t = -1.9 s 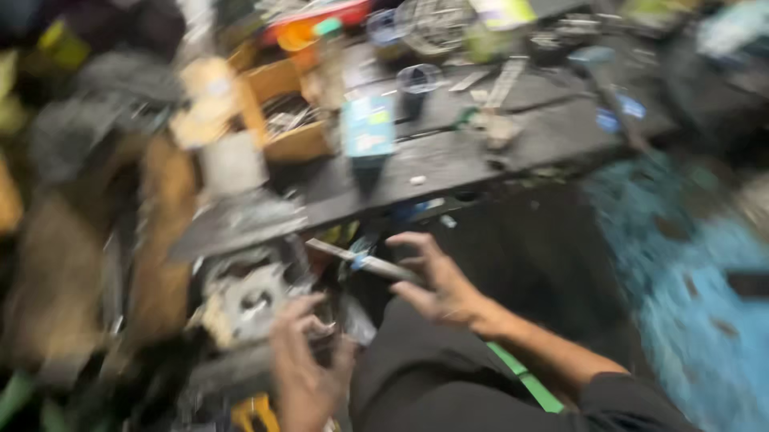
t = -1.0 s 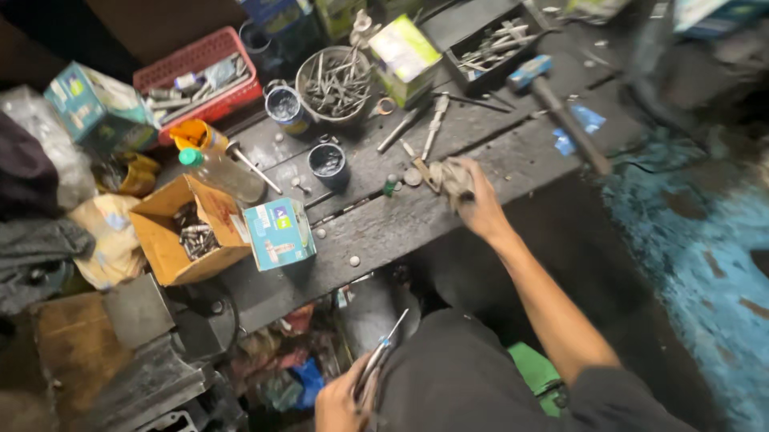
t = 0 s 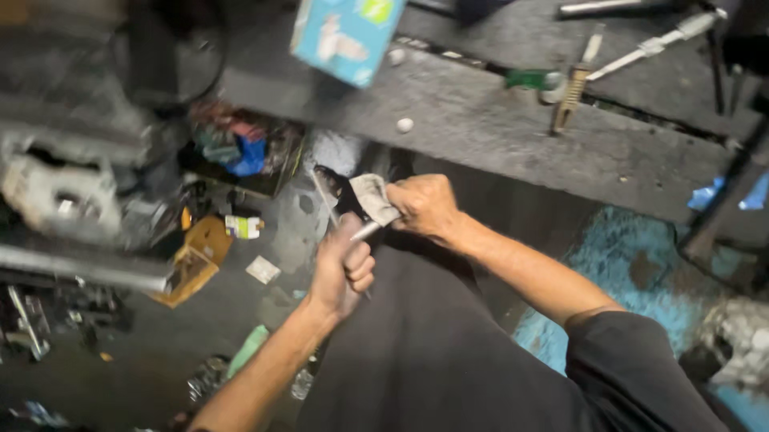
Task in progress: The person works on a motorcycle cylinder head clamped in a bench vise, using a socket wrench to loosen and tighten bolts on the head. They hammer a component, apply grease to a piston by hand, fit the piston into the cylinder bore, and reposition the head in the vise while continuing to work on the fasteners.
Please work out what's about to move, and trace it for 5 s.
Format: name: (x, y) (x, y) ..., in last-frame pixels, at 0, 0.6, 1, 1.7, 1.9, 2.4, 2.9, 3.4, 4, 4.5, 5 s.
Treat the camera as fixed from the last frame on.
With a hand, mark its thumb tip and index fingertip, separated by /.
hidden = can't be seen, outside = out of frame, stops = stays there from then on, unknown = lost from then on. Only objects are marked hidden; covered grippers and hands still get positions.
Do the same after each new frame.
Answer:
steel T-handle tool with blue cutter tip: (365, 232) (288, 304) (242, 352) (258, 358) (272, 355) (306, 341) (309, 295) (289, 299) (247, 365) (228, 365) (222, 359)
dirty grey-beige rag: (376, 197) (454, 121) (459, 108) stops
left hand: (372, 230)/(363, 239) (301, 307)/(291, 310) (207, 336)/(219, 359) (197, 371)/(223, 387) (219, 366)/(239, 386) (256, 361)/(286, 378) (255, 352)/(289, 349) (251, 331)/(281, 320) (214, 357)/(244, 368) (197, 367)/(222, 378) (188, 357)/(211, 366)
right hand: (391, 217)/(400, 203) (405, 210)/(393, 159) (291, 332)/(294, 300) (302, 329)/(299, 332) (323, 326)/(303, 323) (347, 268)/(368, 280) (331, 213)/(324, 208) (316, 225)/(299, 212) (267, 349)/(251, 366) (211, 319)/(259, 331) (221, 322)/(282, 348)

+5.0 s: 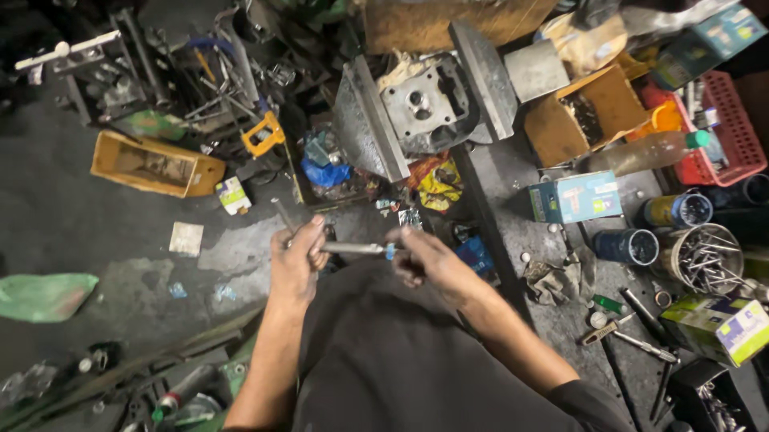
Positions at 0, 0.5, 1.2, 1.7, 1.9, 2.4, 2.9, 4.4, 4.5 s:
steel T-handle tool with blue cutter tip: (346, 247) (390, 270) (408, 262) (518, 174) (460, 171) (436, 137) (437, 147) (457, 145) (451, 139)
left hand: (317, 221)/(314, 243) (363, 243)/(361, 269) (389, 233)/(380, 262) (438, 242)/(458, 225) (360, 110)/(357, 89) (375, 100)/(365, 76) (377, 107)/(370, 80) (383, 97)/(375, 72) (383, 91)/(376, 66)
right hand: (407, 228)/(399, 283) (456, 245)/(446, 287) (474, 247)/(458, 291) (522, 181)/(501, 158) (454, 182)/(464, 160) (463, 164)/(449, 134) (437, 162)/(439, 135) (435, 154)/(462, 153) (435, 140)/(453, 145)

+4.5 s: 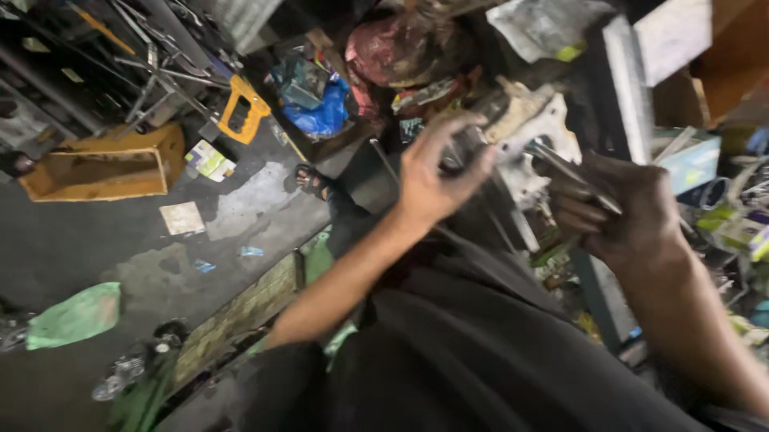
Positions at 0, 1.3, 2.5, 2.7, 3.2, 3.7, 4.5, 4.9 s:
steel T-handle tool with blue cutter tip: (570, 174) (601, 198) (599, 212) (584, 190) (551, 170) (598, 212) (546, 173) (598, 218)
left hand: (495, 148)/(482, 114) (688, 139)/(739, 53) (675, 159)/(726, 66) (749, 150)/outside (510, 255)/(493, 235) (684, 150)/(730, 47) (524, 263)/(509, 210) (706, 163)/(755, 42)
right hand: (558, 190)/(563, 168) (572, 187)/(564, 186) (571, 193)/(559, 210) (639, 200)/(608, 174) (569, 197)/(560, 146) (570, 209)/(569, 199) (567, 212)/(561, 163) (570, 219)/(562, 217)

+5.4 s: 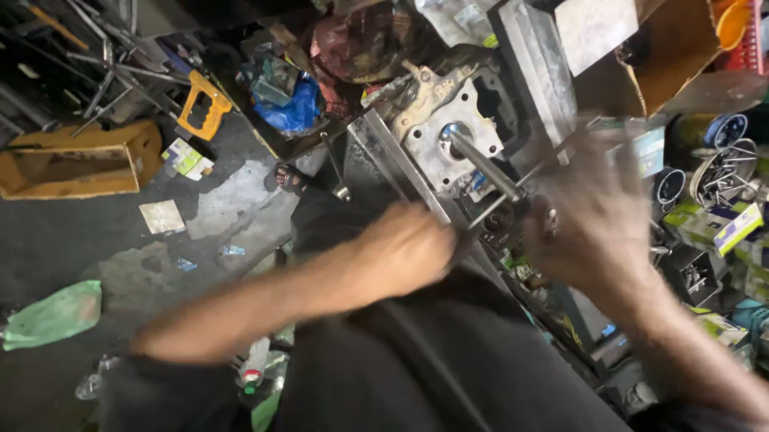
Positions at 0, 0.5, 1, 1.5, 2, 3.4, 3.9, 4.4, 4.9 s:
steel T-handle tool with blue cutter tip: (485, 166) (495, 176) (508, 181) (479, 161) (532, 196) (524, 182) (477, 153) (531, 197) (487, 161)
left hand: (475, 240)/(444, 247) (463, 221)/(473, 158) (602, 138)/(564, 89) (452, 261)/(443, 234) (652, 108)/(643, 46) (658, 133)/(624, 94) (460, 256)/(442, 212) (648, 100)/(643, 21) (483, 231)/(447, 240)
right hand: (548, 210)/(542, 180) (519, 226)/(509, 206) (565, 192)/(547, 180) (496, 201)/(490, 140) (516, 191)/(502, 180) (549, 178)/(518, 182) (494, 186)/(496, 148) (513, 177)/(501, 187) (558, 203)/(547, 171)

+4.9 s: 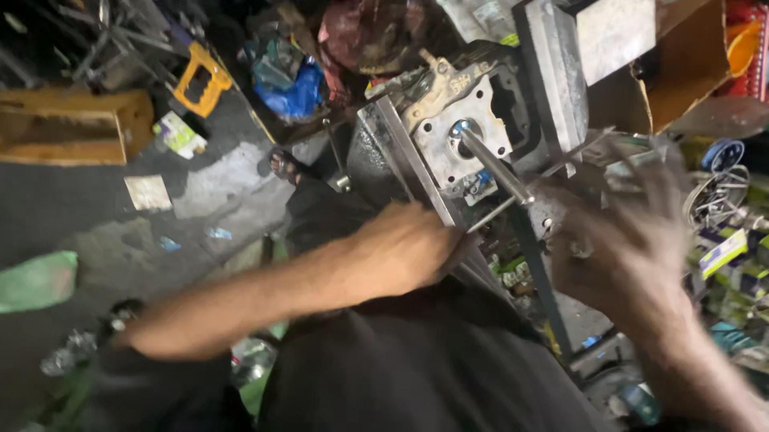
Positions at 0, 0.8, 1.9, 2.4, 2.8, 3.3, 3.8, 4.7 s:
steel T-handle tool with blue cutter tip: (496, 167) (512, 188) hidden (519, 196) (642, 291) hidden hidden (502, 203)
left hand: (485, 237)/(448, 243) (635, 152)/(654, 72) (571, 131)/(557, 21) (653, 116)/(684, 91) (360, 174)/(342, 129) (344, 213)/(291, 123) (297, 254)/(241, 181) (375, 205)/(315, 114)
right hand: (566, 216)/(560, 182) (530, 188)/(516, 183) (504, 232)/(529, 209) (627, 261)/(580, 245) (623, 288)/(597, 275) (576, 257)/(586, 256) (546, 265)/(556, 266) (486, 214)/(493, 193)

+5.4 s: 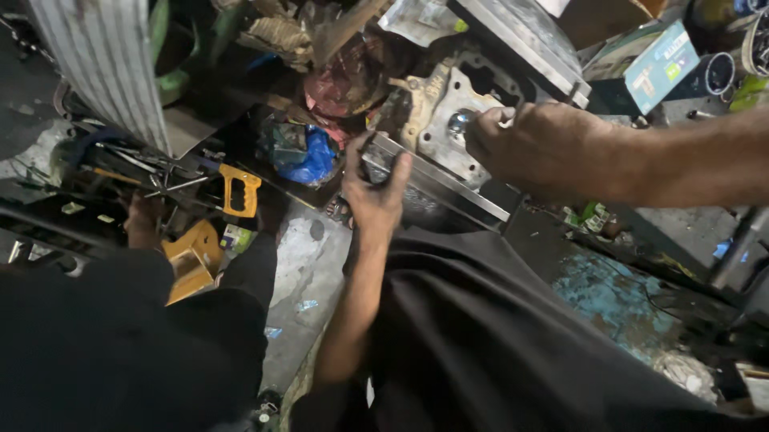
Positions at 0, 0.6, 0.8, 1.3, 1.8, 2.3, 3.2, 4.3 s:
steel T-handle tool with blue cutter tip: (487, 121) (500, 136) (504, 142) (473, 123) (483, 129) (494, 135) (525, 161) (513, 153)
left hand: (407, 156)/(382, 134) (400, 137)/(367, 117) (473, 154)/(456, 141) (473, 235)/(448, 207) (610, 47)/outside (509, 180)/(492, 193) (603, 121)/(646, 32) (621, 51)/outside
right hand: (516, 158)/(492, 126) (503, 109)/(475, 133) (606, 104)/(608, 44) (499, 168)/(492, 118) (511, 129)/(498, 135) (620, 152)/(598, 105) (520, 146)/(496, 146) (515, 154)/(502, 153)

